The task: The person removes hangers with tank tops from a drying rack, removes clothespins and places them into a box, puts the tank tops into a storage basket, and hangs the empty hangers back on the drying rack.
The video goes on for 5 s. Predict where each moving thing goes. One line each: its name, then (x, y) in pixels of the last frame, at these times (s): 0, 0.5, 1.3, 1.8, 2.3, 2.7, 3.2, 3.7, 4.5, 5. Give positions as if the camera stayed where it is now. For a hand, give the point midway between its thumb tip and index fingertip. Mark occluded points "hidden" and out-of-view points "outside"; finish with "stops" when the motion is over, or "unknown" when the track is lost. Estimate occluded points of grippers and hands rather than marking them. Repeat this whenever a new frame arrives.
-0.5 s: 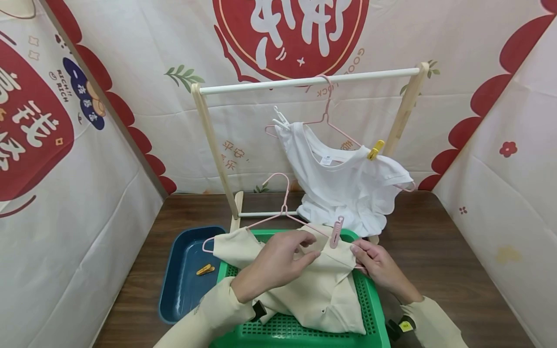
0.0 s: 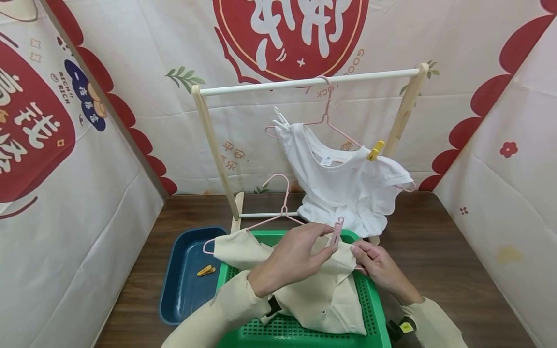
pink clothespin: (336, 235) (335, 236) (339, 236) (339, 240) (338, 244) stops
left hand: (345, 239) (354, 236) (354, 240) (356, 237) (348, 249) (347, 251) (346, 252) (347, 254) (347, 249) (346, 247)

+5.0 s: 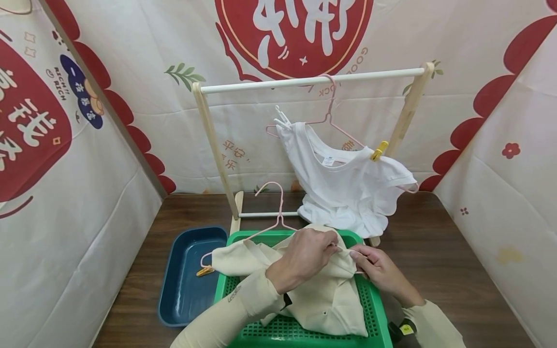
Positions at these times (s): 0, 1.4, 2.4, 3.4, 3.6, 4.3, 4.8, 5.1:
beige tank top: (312, 290) (304, 287) (300, 285) stops
pink clothespin: (335, 245) (287, 238) (226, 240) (186, 249) (185, 251) (183, 257) (183, 265) (183, 271)
left hand: (348, 248) (302, 238) (241, 237) (201, 247) (199, 249) (197, 255) (197, 264) (198, 272)
right hand: (359, 258) (357, 257) (352, 253) (348, 257) (347, 258) (344, 260) (342, 254) (338, 248)

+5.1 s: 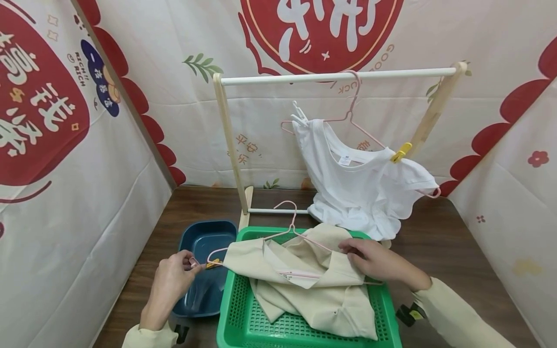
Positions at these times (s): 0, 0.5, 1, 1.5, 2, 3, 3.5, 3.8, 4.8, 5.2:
beige tank top: (307, 283) (307, 283) (307, 283) (306, 283) (308, 283) (309, 283) (308, 282) (309, 282) (318, 281) (319, 281)
pink wire hanger: (292, 231) (292, 231) (292, 231) (294, 231) (298, 229) (305, 234) (308, 232) (312, 229) (325, 224) (328, 224)
pink clothespin: (194, 265) (197, 272) (198, 281) (199, 287) (201, 292) (212, 288) (213, 295) stops
left hand: (208, 266) (211, 277) (213, 286) (212, 289) (212, 292) (212, 288) (213, 274) (221, 261) (261, 232) (267, 235)
right hand: (351, 250) (339, 246) (330, 244) (328, 244) (334, 246) (343, 254) (348, 252) (352, 251) (369, 247) (372, 248)

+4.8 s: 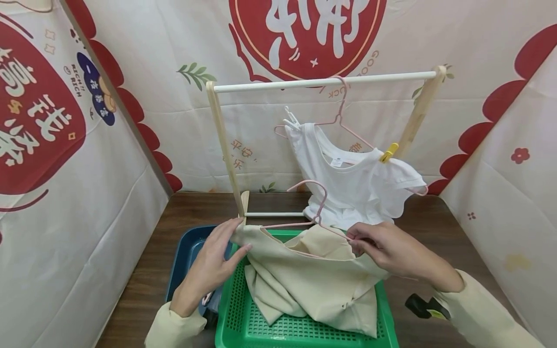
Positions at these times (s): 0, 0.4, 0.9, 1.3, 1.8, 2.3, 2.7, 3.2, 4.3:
pink wire hanger: (317, 223) (319, 224) (324, 225) (330, 225) (337, 222) (341, 220) (344, 217) (349, 214) (346, 208)
left hand: (256, 234) (261, 236) (261, 245) (258, 246) (253, 246) (249, 246) (246, 244) (242, 241) (246, 246)
right hand: (360, 244) (362, 245) (369, 245) (373, 246) (380, 243) (382, 241) (384, 241) (388, 240) (378, 241)

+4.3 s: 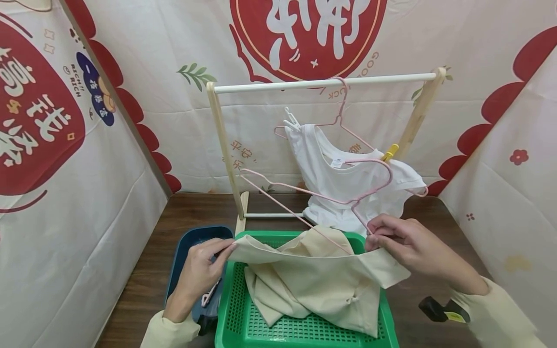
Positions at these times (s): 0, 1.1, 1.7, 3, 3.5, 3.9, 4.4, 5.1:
beige tank top: (315, 280) (311, 280) (312, 281) (305, 284) stops
pink wire hanger: (346, 209) (342, 188) (337, 181) (324, 168) (317, 162) (313, 159) (309, 156) (289, 151)
left hand: (246, 247) (249, 249) (266, 264) (266, 291) (255, 269) (248, 255) stops
right hand: (379, 241) (360, 225) (354, 222) (335, 196) (328, 186) (324, 182) (321, 178) (302, 169)

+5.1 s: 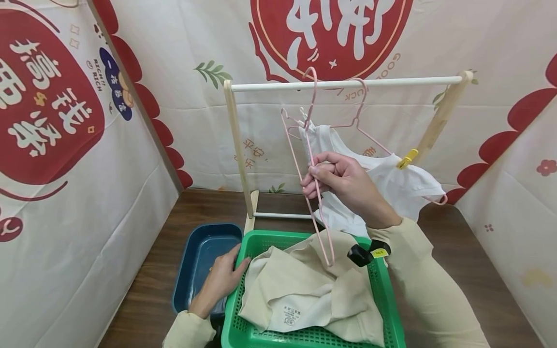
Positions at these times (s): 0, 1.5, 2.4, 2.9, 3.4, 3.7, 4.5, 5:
pink wire hanger: (305, 153) (288, 154) (296, 156) (296, 150) stops
right hand: (318, 171) (301, 164) (322, 168) (341, 163) (354, 158) (363, 155) (385, 142) (414, 139)

